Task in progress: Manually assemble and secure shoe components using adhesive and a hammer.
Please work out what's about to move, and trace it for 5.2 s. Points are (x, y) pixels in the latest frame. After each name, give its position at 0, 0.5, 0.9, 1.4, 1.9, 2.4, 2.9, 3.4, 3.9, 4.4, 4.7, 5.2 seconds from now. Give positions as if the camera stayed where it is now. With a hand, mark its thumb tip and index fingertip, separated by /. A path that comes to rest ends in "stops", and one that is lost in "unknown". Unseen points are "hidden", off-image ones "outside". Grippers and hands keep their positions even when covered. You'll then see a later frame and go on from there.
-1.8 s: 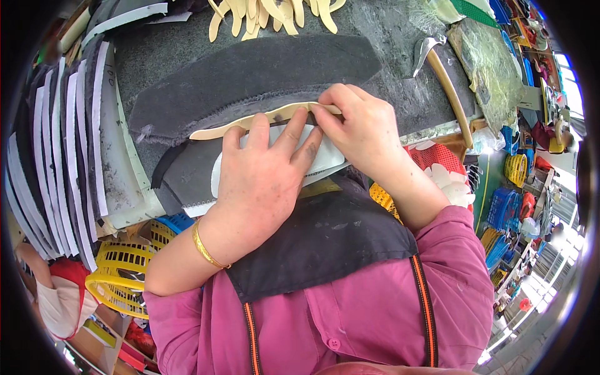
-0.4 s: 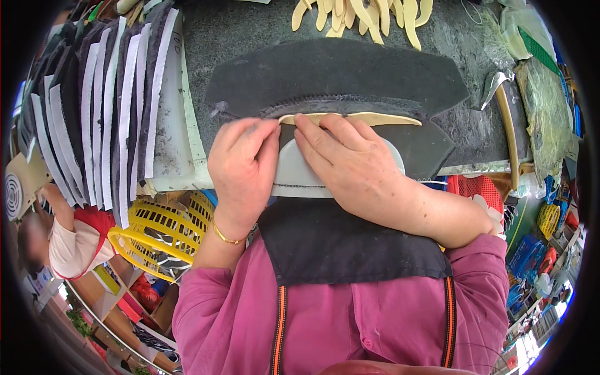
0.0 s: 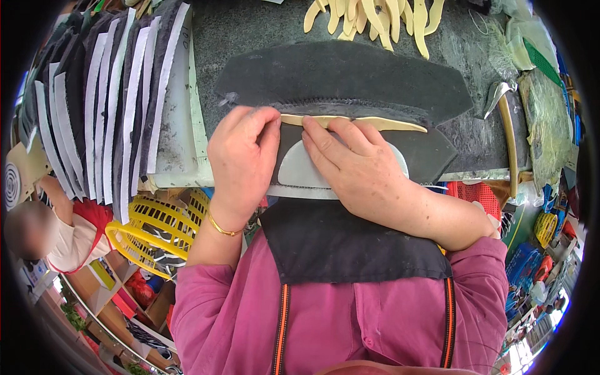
black fur-lined shoe upper: (342, 108) (332, 101) (325, 136) (330, 156) (321, 158) (328, 159) (334, 157) (366, 143) (353, 158) (342, 158) (343, 156) (304, 150)
beige foam strip: (336, 122) (348, 119) hidden hidden hidden hidden hidden hidden hidden hidden hidden hidden
white half-round heel stiffener: (323, 169) (323, 169) (351, 174) hidden hidden hidden hidden (381, 173) hidden hidden hidden hidden
left hand: (270, 120)/(269, 116) (353, 188)/(368, 153) (356, 190)/(364, 156) (324, 190)/(331, 154) (284, 184)/(293, 155) (275, 178)/(280, 149) (286, 173)/(286, 128) (361, 162)/(371, 114) (366, 179)/(383, 155) (367, 198)/(388, 159) (326, 180)/(341, 156) (307, 188)/(317, 162)
right hand: (330, 170)/(313, 135) (368, 70)/(371, 42) (391, 161)/(389, 148) (370, 175)/(363, 142) (355, 182)/(340, 146) (317, 186)/(305, 155) (349, 183)/(343, 158) (397, 192)/(411, 158) (401, 189)/(409, 148) (398, 191)/(394, 142) (383, 200)/(362, 142) (397, 183)/(387, 124)

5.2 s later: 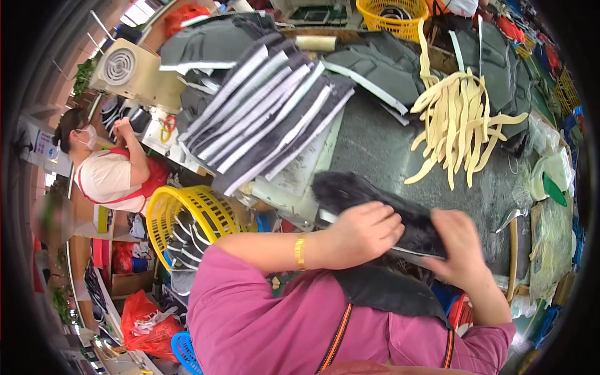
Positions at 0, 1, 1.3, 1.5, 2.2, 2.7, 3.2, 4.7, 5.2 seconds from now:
black fur-lined shoe upper: (375, 70) (378, 78) outside (424, 216) (419, 262) (422, 263) (420, 262) (411, 262) (409, 259)
wooden-handled hammer: (514, 248) (514, 248) (514, 248) (509, 252) (486, 265) (495, 261) (467, 257) (456, 259) (458, 264)
left hand: (382, 239)/(395, 224) (381, 54)/(390, 50) unknown
right hand: (430, 257)/(438, 214) (407, 73)/(403, 71) (425, 59)/(418, 56) (486, 164)/(467, 151) (472, 276)/(475, 263) (470, 263)/(477, 258) (459, 268)/(467, 263) (451, 264)/(456, 256) (440, 269)/(449, 256)

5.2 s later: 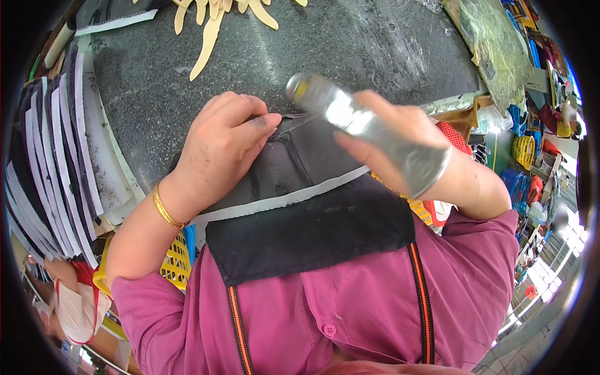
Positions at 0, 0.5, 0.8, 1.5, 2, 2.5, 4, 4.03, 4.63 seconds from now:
black fur-lined shoe upper: (286, 161) (280, 167) (278, 172) (270, 171) (264, 172) (259, 176) (242, 185) stops
wooden-handled hammer: (366, 127) (325, 138) (312, 144) (304, 143) (326, 129) (287, 124) (249, 159) (258, 155) (242, 160)
left hand: (265, 132)/(272, 118) (260, 140)/(264, 124) (261, 143)/(263, 128) (240, 140)/(240, 127) (236, 154)/(236, 140) (234, 161)/(232, 151) (205, 176)/(196, 159) (206, 176)/(196, 159) (199, 175)/(188, 160)
right hand: (340, 151)/(341, 123) (330, 152)/(333, 129) (321, 152)/(332, 130) (307, 160)/(322, 136) (298, 150)/(317, 128) (284, 159)/(299, 134) (250, 175)/(265, 148) (250, 173)/(266, 146) (245, 180)/(259, 156)

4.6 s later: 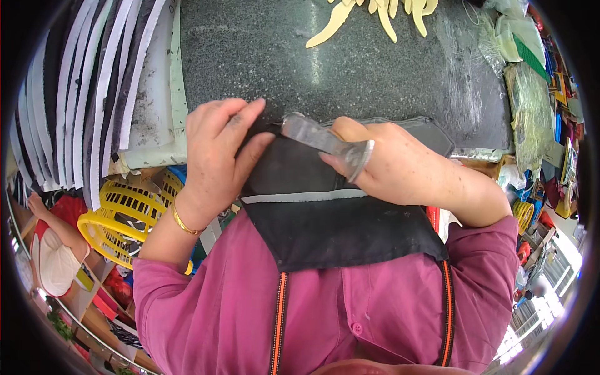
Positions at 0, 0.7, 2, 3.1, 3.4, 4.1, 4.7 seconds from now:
black fur-lined shoe upper: (337, 164) (336, 163) (348, 54) (406, 102) stops
wooden-handled hammer: (330, 142) (374, 105) (491, 109) stops
white half-round heel stiffener: hidden hidden hidden (445, 199) (476, 89) (369, 79) (380, 32)
left hand: (266, 142)/(266, 122) (262, 148)/(269, 136) (295, 92)/(308, 74) (428, 221)/(445, 199) (399, 135)/(386, 46) (309, 101)/(321, 99) (316, 103)/(318, 96)
right hand: (328, 162)/(346, 144) (329, 127)/(350, 108) (463, 175)/(458, 176) (431, 206)/(432, 192) (477, 125)/(474, 97) (389, 69)/(371, 67) (432, 45)/(415, 43)

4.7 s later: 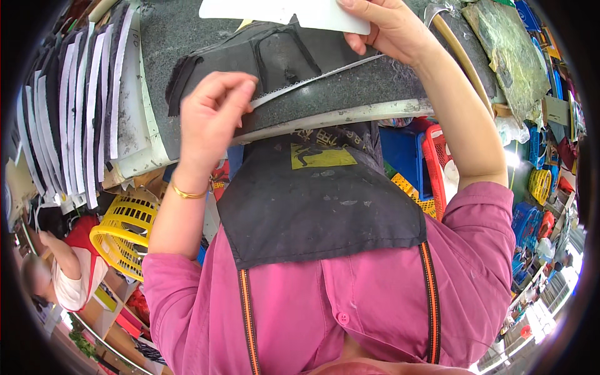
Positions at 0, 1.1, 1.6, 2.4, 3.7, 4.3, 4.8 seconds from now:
white half-round heel stiffener: (286, 7) (283, 42) (287, 62) (286, 61) (294, 92) (293, 111) (293, 111)
left hand: (248, 87)/(253, 82) (195, 58)/(224, 57) (235, 76)/(227, 71) (274, 111)/(272, 93) (289, 133)/(299, 121) outside outside
right hand: outside/(328, 4) (330, 27)/(320, 33) (316, 53)/(320, 57) (321, 90)/(317, 67) (320, 137)/(322, 132) outside outside

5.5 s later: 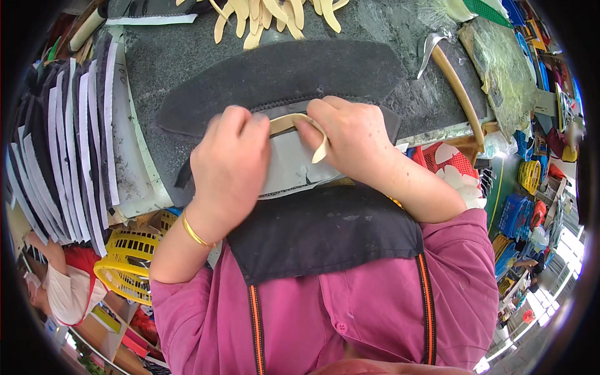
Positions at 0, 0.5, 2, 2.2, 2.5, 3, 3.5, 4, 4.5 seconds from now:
black fur-lined shoe upper: (279, 101) (279, 101) (279, 101) (279, 101) (279, 101) (279, 101) (272, 109) (292, 154) (286, 155)
beige foam strip: (298, 118) (298, 118) (297, 120) (298, 116) (298, 116) (288, 119) (285, 123) hidden hidden
left hand: (262, 139)/(263, 127) (305, 170)/(313, 131) (245, 147)/(247, 112) (244, 149)/(245, 127) (245, 140)/(244, 135) (231, 156)/(228, 147) (257, 155)/(251, 146) (327, 180)/(329, 141) (283, 188)/(284, 155)
right hand: (301, 126)/(319, 124) (337, 121)/(341, 117) (354, 111)/(370, 108) (306, 169)/(287, 151) (300, 169)/(278, 146) (297, 163)/(270, 147) (300, 96)/(296, 76) (355, 161)/(344, 151) (326, 164)/(309, 133)

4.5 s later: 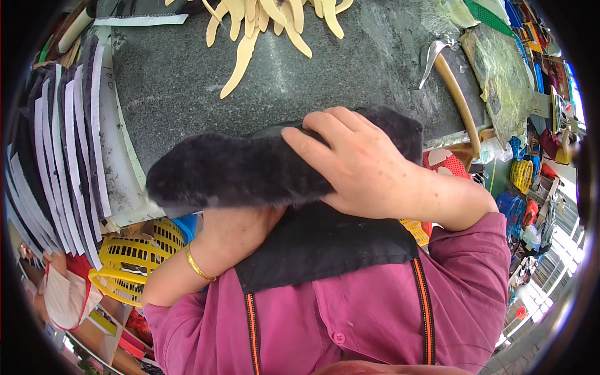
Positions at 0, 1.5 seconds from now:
left hand: (278, 198)/(280, 165) (249, 206)/(230, 157)
right hand: (324, 176)/(307, 145) (279, 198)/(262, 176)

